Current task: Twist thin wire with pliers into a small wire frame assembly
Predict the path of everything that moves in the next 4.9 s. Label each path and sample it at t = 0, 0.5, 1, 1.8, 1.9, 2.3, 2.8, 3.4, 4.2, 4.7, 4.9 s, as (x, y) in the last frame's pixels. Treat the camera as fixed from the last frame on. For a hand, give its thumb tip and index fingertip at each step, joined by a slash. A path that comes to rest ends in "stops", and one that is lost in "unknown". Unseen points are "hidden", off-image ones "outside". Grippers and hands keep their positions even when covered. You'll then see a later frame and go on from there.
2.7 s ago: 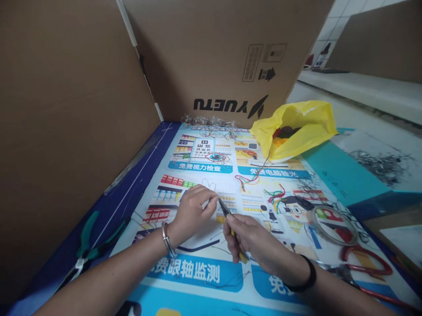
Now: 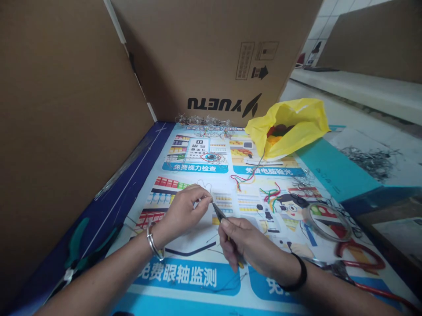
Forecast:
yellow-handled needle-nose pliers: (224, 221) (224, 224) (225, 224) (232, 213) (231, 213) (231, 213) (230, 214) (229, 214) (225, 219) stops
small bent thin wire piece: (212, 201) (212, 198) (210, 195) (209, 200) (209, 201) (211, 204) (210, 203) (208, 206) (208, 215) stops
left hand: (209, 198)/(210, 206) (211, 195)/(211, 202) (207, 191)/(203, 206) (206, 195)/(202, 207) (206, 195)/(202, 209) (207, 199)/(203, 210) (209, 197)/(205, 209) (210, 195)/(209, 207) (214, 201)/(211, 213) stops
right hand: (222, 219)/(223, 242) (223, 218)/(222, 240) (221, 220)/(220, 241) (230, 216)/(235, 216) (229, 217)/(235, 216) (228, 218)/(233, 217) (227, 217)/(233, 219) (235, 212)/(232, 208) (230, 216)/(224, 209) stops

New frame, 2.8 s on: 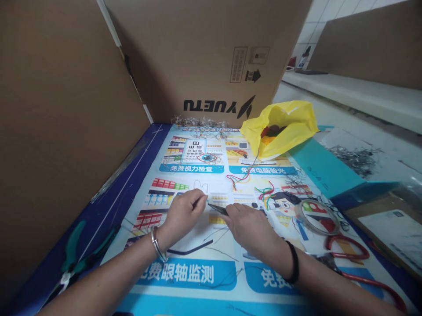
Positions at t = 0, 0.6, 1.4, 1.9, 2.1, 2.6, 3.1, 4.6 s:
small bent thin wire piece: (207, 202) (205, 205) (205, 214) (203, 216) (204, 216) (204, 215) (204, 215) (205, 211)
left hand: (205, 197)/(202, 208) (207, 194)/(206, 205) (211, 199)/(208, 212) (211, 202)/(207, 214) (210, 202)/(207, 214) (211, 203)/(206, 215) (212, 204)/(203, 216) (208, 200)/(207, 209)
right hand: (223, 215)/(229, 217) (230, 210)/(228, 207) (226, 214)/(220, 208) (226, 216)/(221, 210) (227, 215)/(221, 210) (227, 214)/(222, 210) (227, 215)/(222, 209) (219, 220)/(226, 220)

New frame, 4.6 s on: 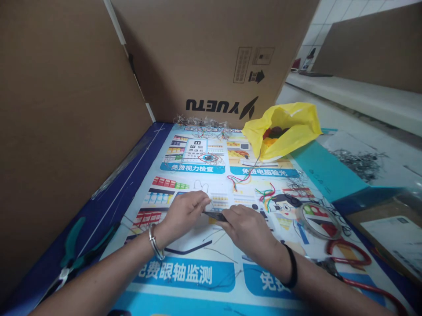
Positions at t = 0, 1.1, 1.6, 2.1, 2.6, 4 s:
yellow-handled needle-nose pliers: (222, 217) (225, 221) (222, 220) (221, 220) (220, 222) (230, 209)
small bent thin wire piece: (205, 212) (207, 213) (204, 214) (204, 216) (203, 218) (204, 199)
left hand: (208, 200)/(207, 210) (210, 201)/(210, 209) (209, 203)/(207, 212) (209, 205)/(207, 212) (207, 204)/(205, 213) (171, 176)/(173, 179)
right hand: (219, 222)/(225, 222) (218, 223)/(224, 227) (217, 225)/(221, 223) (218, 225)/(224, 224) (219, 226)/(224, 223) (227, 212)/(230, 210)

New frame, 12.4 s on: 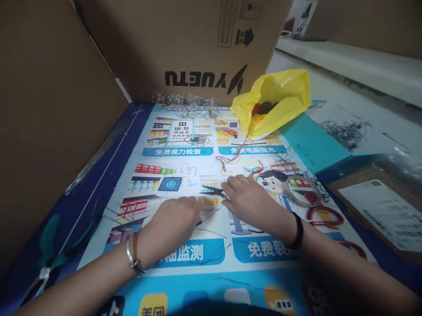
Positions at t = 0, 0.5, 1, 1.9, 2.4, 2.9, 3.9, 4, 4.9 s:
yellow-handled needle-nose pliers: (221, 192) (220, 193) (210, 192) (210, 192) (210, 192) (210, 192) hidden hidden hidden
thin wire strand: (210, 213) (206, 210) (209, 206) (204, 206) (206, 200) (203, 199) (202, 202) (201, 202) (204, 200)
left hand: (196, 215)/(194, 216) (184, 218)/(193, 218) (190, 220)/(200, 219) (202, 210)/(201, 218) (195, 202)/(198, 209) (192, 200)/(194, 209) (203, 202)/(198, 201) (203, 202)/(198, 201) (206, 199)/(200, 204)
right hand: (225, 201)/(226, 191) (232, 202)/(230, 198) (214, 215)/(212, 214) (212, 201)/(207, 207) (215, 203)/(214, 210) (212, 200)/(211, 206) (203, 199)/(205, 199) (202, 198)/(205, 199) (204, 197)/(208, 199)

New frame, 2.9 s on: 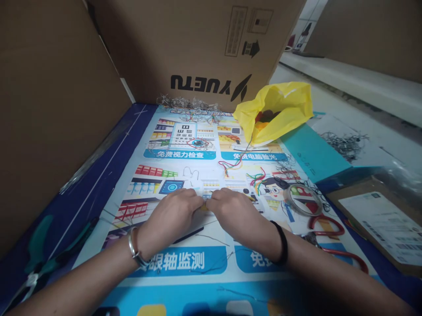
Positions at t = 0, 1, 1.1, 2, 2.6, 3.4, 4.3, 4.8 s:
yellow-handled needle-nose pliers: (210, 198) hidden hidden hidden (225, 201) (225, 196) (222, 205) (214, 214)
thin wire strand: (206, 205) (205, 207) (205, 208) (208, 205) (205, 200) (203, 194) (198, 202) (195, 199)
left hand: (194, 205)/(196, 214) (206, 208)/(201, 207) (207, 207)/(201, 207) (210, 205)/(204, 209) (205, 198)/(201, 202) (200, 194)/(199, 201) (196, 186)/(192, 192) (192, 186)/(191, 189)
right hand: (215, 205)/(213, 212) (207, 204)/(208, 205) (207, 203)/(208, 204) (208, 202)/(212, 205) (227, 199)/(222, 196) (236, 202)/(231, 200) (221, 209)/(227, 204) (216, 215)/(221, 231)

